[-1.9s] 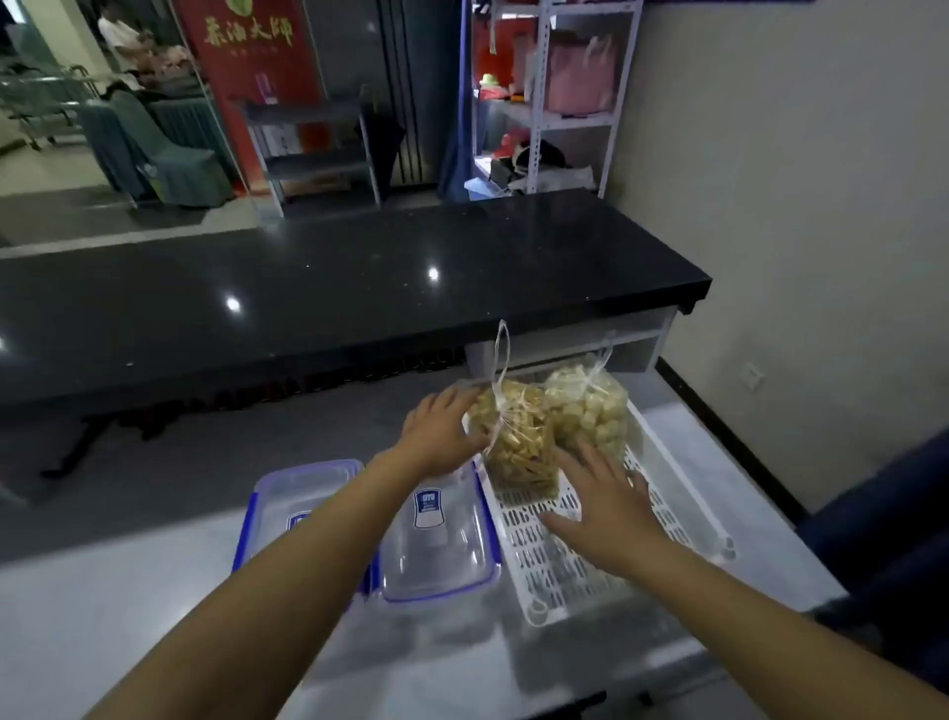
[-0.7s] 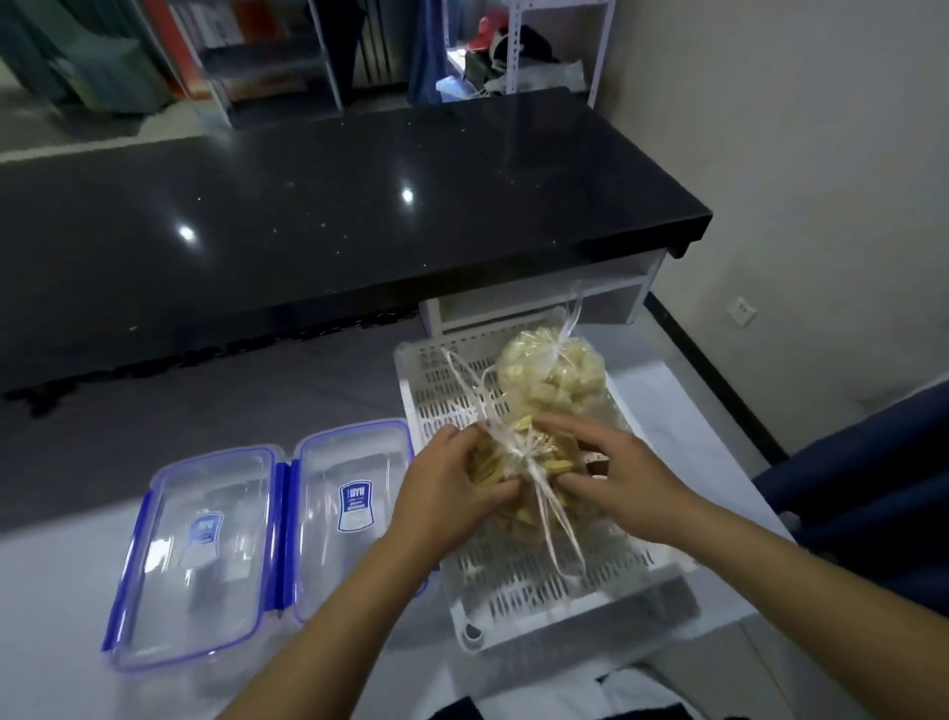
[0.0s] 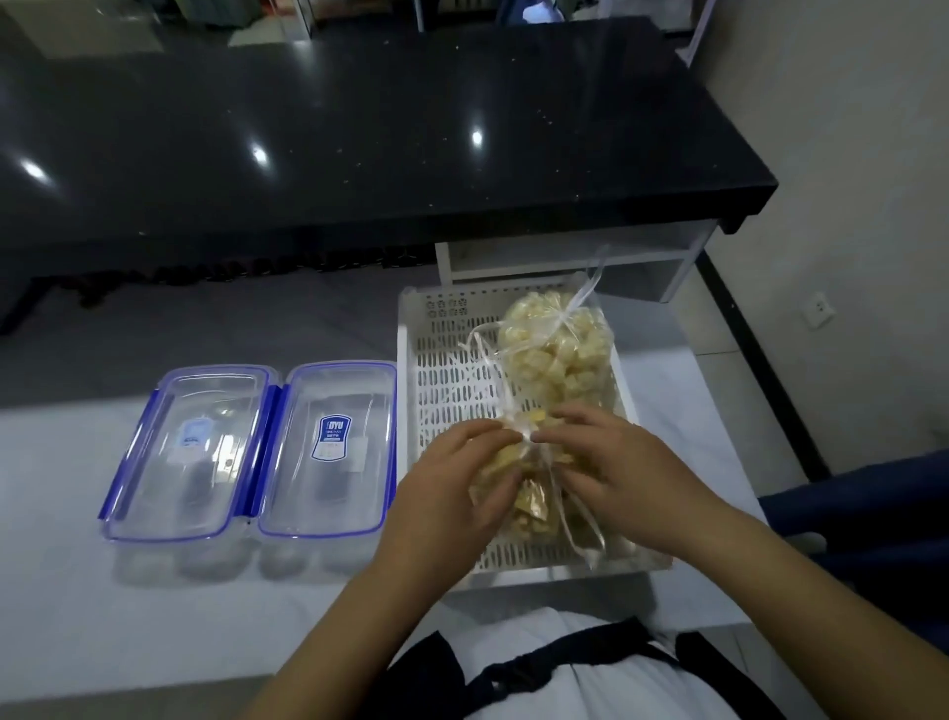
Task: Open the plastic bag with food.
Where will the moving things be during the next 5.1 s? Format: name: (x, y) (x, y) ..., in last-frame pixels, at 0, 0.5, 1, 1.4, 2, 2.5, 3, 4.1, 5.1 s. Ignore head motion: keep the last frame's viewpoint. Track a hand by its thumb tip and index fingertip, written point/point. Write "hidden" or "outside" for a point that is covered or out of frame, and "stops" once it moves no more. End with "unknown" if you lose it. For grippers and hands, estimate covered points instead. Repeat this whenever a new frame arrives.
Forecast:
plastic bag of yellow food sticks: (534, 490) (543, 501) (538, 496) (544, 494) (524, 481) (527, 474) (529, 448) (543, 495) (547, 495)
left hand: (518, 472)/(515, 436) (535, 459)/(529, 436) (494, 452)/(492, 454) (547, 459)/(554, 411) (441, 391)/(471, 379) (410, 363)/(439, 352) (350, 319)/(428, 248) (393, 452)/(451, 352) (534, 317)/(561, 280)
right hand: (553, 464)/(526, 431) (554, 450)/(539, 445) (573, 444)/(573, 445) (544, 468)/(548, 465) (609, 423)/(633, 444) (710, 360)/(679, 357) (857, 277)/(706, 262) (790, 395)/(655, 399) (561, 340)/(565, 305)

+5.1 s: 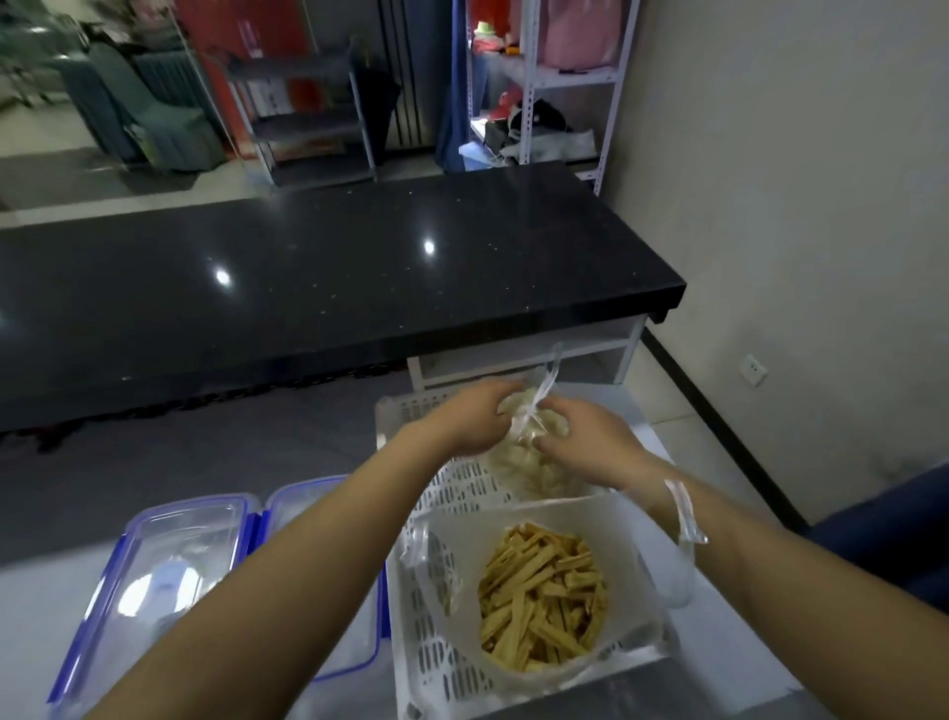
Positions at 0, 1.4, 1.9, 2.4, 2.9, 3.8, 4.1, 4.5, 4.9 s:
plastic bag of pale food chunks: (531, 445) (486, 458) (491, 455) (484, 459) (496, 460) (492, 437) (501, 436) stops
left hand: (504, 415)/(523, 378) (429, 445)/(423, 439) (460, 403)/(468, 390) (378, 395)/(399, 396) (380, 409)/(412, 355) (401, 330)/(422, 315) (420, 337)/(430, 323) (414, 358)/(410, 323) (372, 572)/(312, 508)
right hand: (531, 433)/(530, 400) (533, 431)/(530, 424) (512, 405)/(508, 404) (519, 392)/(521, 407) (583, 311)/(566, 333) (632, 252)/(566, 272) (634, 263)/(578, 285) (620, 272)/(594, 266) (438, 591)/(396, 471)

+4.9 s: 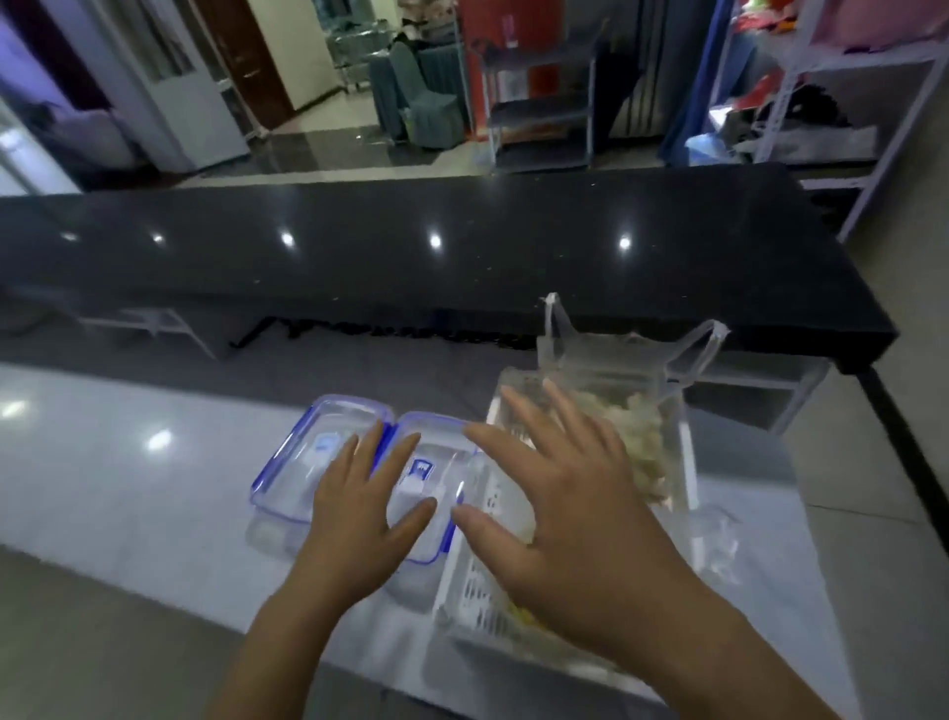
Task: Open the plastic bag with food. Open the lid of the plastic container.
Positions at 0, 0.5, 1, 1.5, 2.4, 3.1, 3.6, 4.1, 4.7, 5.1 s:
clear container with blue latches: (316, 478) (316, 478) (312, 470) (279, 479) (218, 507) (251, 486) stops
clear lid with blue rim: (320, 454) (320, 454) (314, 454) (280, 461) (216, 488) (204, 489) (245, 470) (158, 430) (97, 443) (104, 447)
left hand: (439, 488)/(416, 425) (283, 591)/(253, 525) (276, 476)/(280, 443) (241, 480)/(245, 449) (149, 523)/(167, 492) (165, 566)/(173, 479) (209, 545)/(217, 461) (137, 513)/(116, 434) (63, 503)/(77, 440) (61, 509)/(93, 440)
right hand: (452, 497)/(459, 405) (273, 596)/(279, 522) (299, 541)/(331, 486) (246, 547)/(281, 488) (249, 507)/(255, 489) (195, 568)/(224, 484) (240, 539)/(256, 461) (153, 494)/(176, 424) (63, 493)/(103, 438) (71, 494)/(107, 448)

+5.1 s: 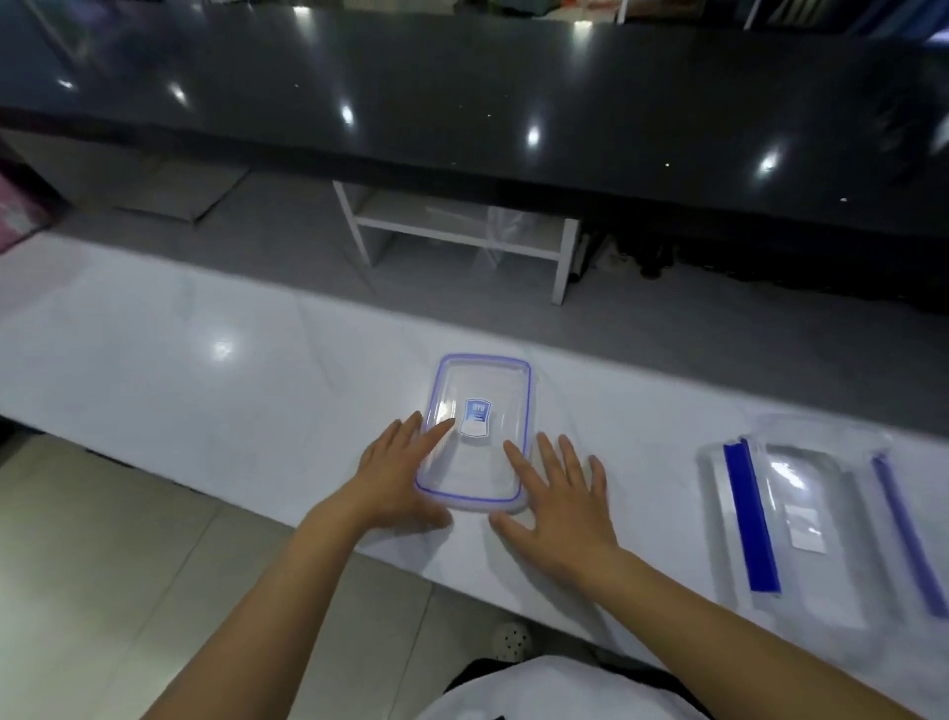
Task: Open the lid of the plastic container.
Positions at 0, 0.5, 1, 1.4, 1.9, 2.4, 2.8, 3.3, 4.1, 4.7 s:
clear container with blue latches: (823, 527) (823, 527) (790, 514) (721, 455) (687, 399) (689, 407) stops
clear container with blue latches: outside outside outside outside outside (925, 612) (917, 616) (927, 594) stops
clear lid with blue rim: outside outside outside outside outside (942, 595) (935, 601) outside (933, 505) (513, 422)
left hand: (454, 518)/(443, 413) (805, 573)/(820, 464) outside (849, 575)/(858, 516) (815, 505)/(819, 455) (892, 602)/(862, 534) (864, 594)/(849, 535) outside outside/(925, 490) (504, 535)/(480, 410)
right hand: (492, 506)/(513, 437) outside outside outside (925, 604)/outside outside outside outside outside (533, 530)/(565, 419)

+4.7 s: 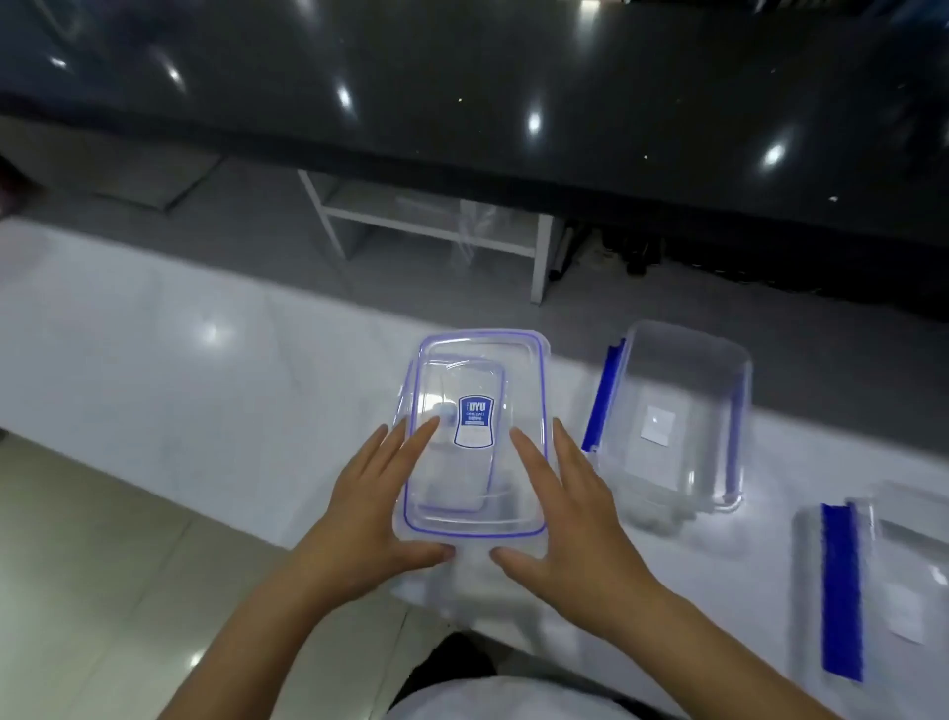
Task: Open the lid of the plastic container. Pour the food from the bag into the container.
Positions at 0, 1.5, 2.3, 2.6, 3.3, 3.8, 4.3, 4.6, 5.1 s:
clear lid with blue rim: (476, 430) (443, 419) stops
left hand: (458, 553)/(437, 419) (570, 558)/(593, 426) outside unknown
right hand: (488, 549)/(522, 434) (628, 629)/(703, 552) unknown

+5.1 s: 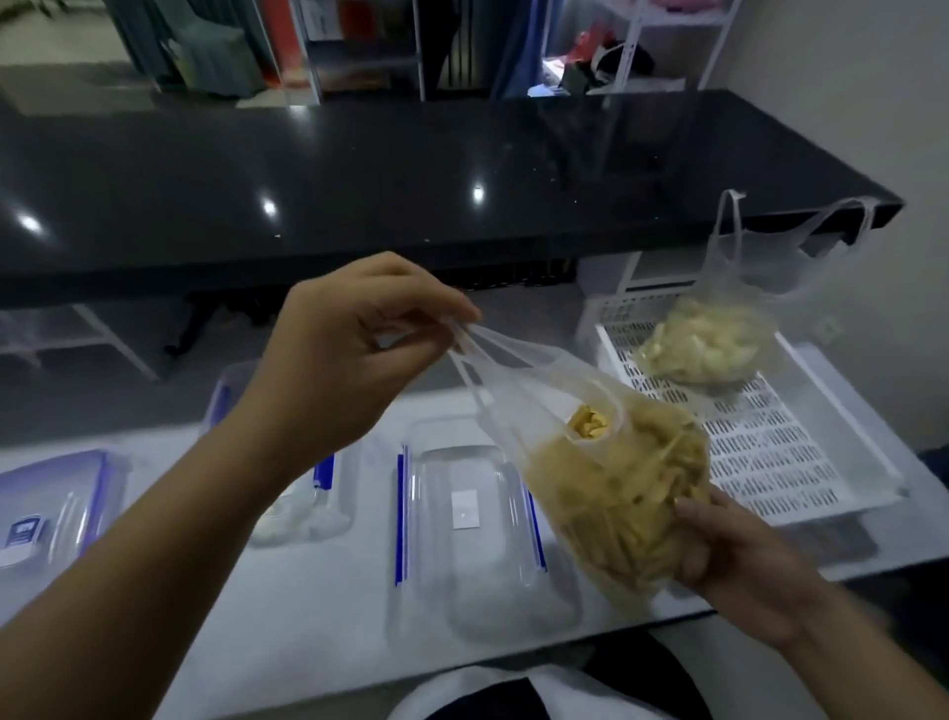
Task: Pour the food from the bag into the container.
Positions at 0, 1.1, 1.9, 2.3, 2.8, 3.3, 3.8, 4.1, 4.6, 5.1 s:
plastic bag of yellow food sticks: (611, 475) (618, 490) (614, 475) (599, 479) (599, 479) (605, 479) (606, 479) (601, 472) (616, 466) (613, 454)
left hand: (453, 331)/(473, 308) (411, 453)/(397, 401) (417, 454)/(411, 415) (411, 457)/(405, 419) (405, 466)/(399, 424) (409, 461)/(408, 418) (401, 452)/(393, 410) (397, 455)/(388, 415) (401, 469)/(401, 433) (404, 462)/(398, 427)
right hand: (670, 511)/(631, 480) (645, 487)/(629, 442) (653, 470)/(634, 434) (642, 466)/(628, 436) (637, 466)/(624, 435) (650, 465)/(632, 435) (650, 463)/(628, 436) (643, 458)/(622, 428) (650, 453)/(627, 422) (652, 434)/(628, 403)

